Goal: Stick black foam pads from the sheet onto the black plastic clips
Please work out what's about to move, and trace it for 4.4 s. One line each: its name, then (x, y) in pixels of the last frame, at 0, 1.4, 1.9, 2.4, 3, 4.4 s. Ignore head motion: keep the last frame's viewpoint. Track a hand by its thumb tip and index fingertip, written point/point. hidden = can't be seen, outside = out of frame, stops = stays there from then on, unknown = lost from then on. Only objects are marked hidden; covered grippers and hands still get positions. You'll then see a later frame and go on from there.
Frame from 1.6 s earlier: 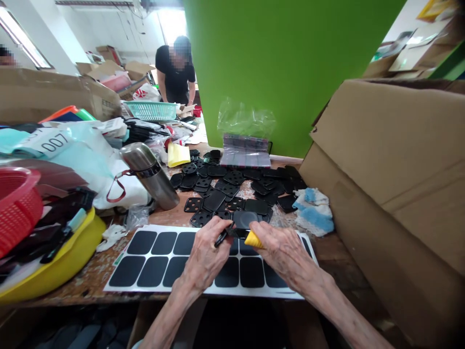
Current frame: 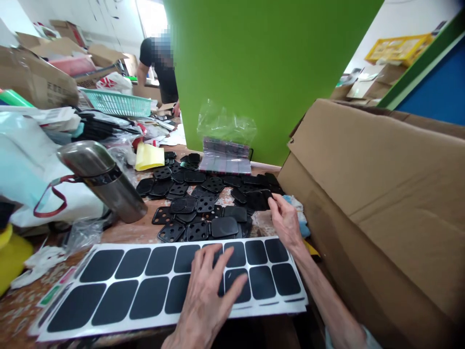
black hinged plastic clip: (258, 200) (216, 284) (206, 279) (212, 273) (211, 276) (206, 276)
blue and white cloth: (294, 207) (294, 207) (289, 209) (289, 196) (235, 250) (241, 249)
left hand: (240, 274)/(235, 247) (193, 287)/(204, 287) (205, 275)/(210, 271) (215, 268)/(215, 254) (216, 274)/(219, 256) (212, 275)/(218, 265)
right hand: (273, 200)/(267, 196) (260, 261)/(245, 261) (293, 213)/(284, 207) (301, 180)/(295, 176) (227, 261)/(215, 255) (224, 260)/(214, 256)

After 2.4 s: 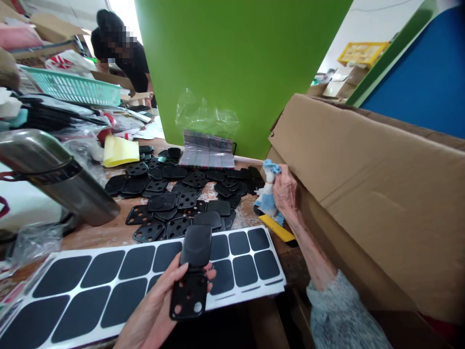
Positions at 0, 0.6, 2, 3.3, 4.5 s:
black hinged plastic clip: (193, 270) (194, 272) (189, 271) (201, 268) (207, 216)
blue and white cloth: (269, 189) (217, 246) (224, 244) (257, 212) (257, 212)
left hand: (195, 265)/(196, 251) (196, 271)/(200, 252) (192, 272)/(198, 262) (144, 291)/(172, 261) (230, 191)/(227, 188)
right hand: (280, 174)/(274, 170) (208, 256)/(195, 253) (205, 256)/(194, 253) (222, 257)/(219, 256) (228, 237)/(220, 232)

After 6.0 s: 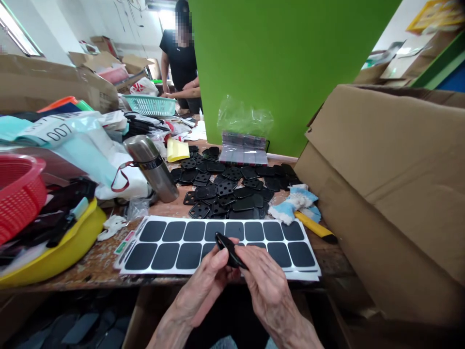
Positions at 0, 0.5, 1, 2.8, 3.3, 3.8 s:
black hinged plastic clip: (230, 250) (235, 247) (234, 257) (211, 236) (223, 229) (221, 234)
yellow utility knife: (315, 226) (315, 226) (315, 226) (326, 235) (246, 249) (244, 246)
left hand: (227, 249)/(239, 243) (227, 261)/(232, 263) (212, 267)/(221, 277) (218, 217)/(222, 213) (226, 224)/(232, 225) (219, 238)/(229, 230)
right hand: (248, 266)/(237, 247) (257, 253)/(251, 255) (271, 238)/(263, 235) (334, 241)/(328, 229) (248, 250)/(238, 230) (253, 245)/(240, 232)

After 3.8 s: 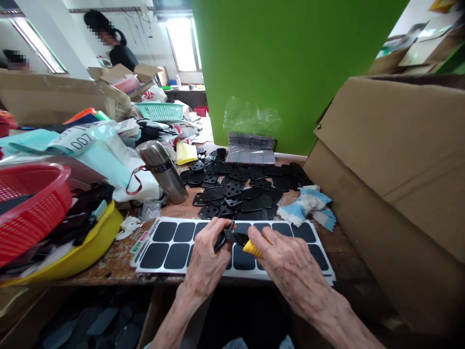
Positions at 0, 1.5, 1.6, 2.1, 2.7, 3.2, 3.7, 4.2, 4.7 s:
black hinged plastic clip: (229, 236) (231, 200) (232, 202) hidden hidden hidden hidden hidden hidden
black hinged plastic clip: hidden (254, 191) (253, 191) (255, 223) (241, 246) (250, 252) (250, 256) (247, 251) (230, 245)
yellow utility knife: (252, 248) (332, 232) stops
left hand: (227, 239)/(237, 231) (235, 203)/(233, 198) (237, 205)/(236, 202) (250, 217)/(250, 214) (239, 243)/(244, 231) (245, 256)/(245, 241) (229, 253)/(239, 254) (215, 246)/(226, 231) (219, 231)/(225, 222)
right hand: (261, 247)/(248, 234) (260, 186)/(264, 180) (261, 187)/(266, 180) (263, 232)/(264, 211) (255, 267)/(245, 245) (267, 257)/(259, 243) (286, 237)/(274, 235) (279, 240)/(269, 240) (275, 238)/(263, 236)

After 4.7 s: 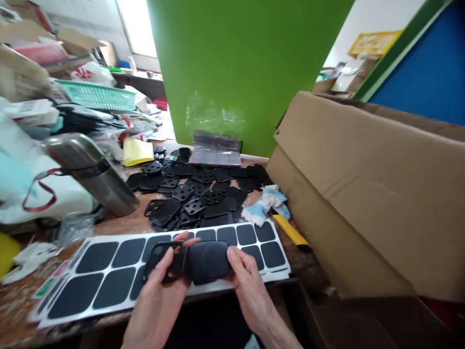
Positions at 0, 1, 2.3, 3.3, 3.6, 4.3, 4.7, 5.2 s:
black hinged plastic clip: (187, 262) (186, 238) (185, 246) (203, 254) (201, 255) (206, 262) (205, 269) (204, 268)
yellow utility knife: (291, 232) (225, 257) (284, 222) (287, 235) stops
blue and white cloth: (262, 207) (262, 207) (262, 207) (229, 228) (240, 246) (239, 252) (237, 253) (238, 237)
left hand: (172, 249)/(183, 235) (192, 232)/(201, 229) (176, 231)/(177, 219) (194, 251)/(196, 245) (198, 259)/(199, 243) (203, 265)/(210, 251) (203, 271)/(213, 261) (201, 271)/(212, 260)
right hand: (237, 246)/(226, 244) (227, 257)/(221, 241) (284, 221)/(284, 218) (244, 228)/(234, 224) (230, 243)/(220, 235) (217, 253)/(210, 255) (214, 250)/(211, 252) (226, 227)/(224, 231)

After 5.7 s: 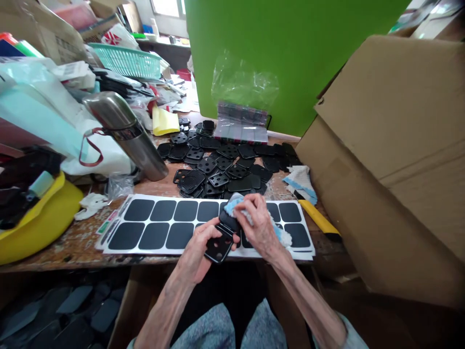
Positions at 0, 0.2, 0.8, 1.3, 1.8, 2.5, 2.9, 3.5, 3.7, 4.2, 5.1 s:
black hinged plastic clip: (225, 231) (226, 233) (226, 230) (227, 232) (225, 233) (230, 237) (224, 221) (221, 220) (222, 223) (227, 226) (196, 215)
blue and white cloth: (256, 218) (261, 219) (261, 216) (255, 226) (259, 213) (266, 235) (261, 235) (252, 217) (255, 220) (240, 215) (241, 252)
left hand: (225, 234)/(235, 222) (225, 233)/(234, 224) (224, 233)/(234, 224) (224, 235)/(229, 224) (226, 235)/(230, 227) (221, 237)/(232, 224) (212, 217)/(219, 212) (211, 220)/(218, 213) (213, 223)/(219, 216) (217, 227)/(221, 220) (188, 203)/(200, 187)
right hand: (240, 212)/(236, 211) (242, 209)/(238, 210) (245, 220)/(237, 216) (238, 231)/(228, 213) (238, 226)/(232, 207) (266, 213)/(259, 211) (266, 209)/(259, 209) (246, 217)/(235, 209) (252, 215)/(241, 206) (243, 212)/(231, 200) (240, 218)/(241, 219)

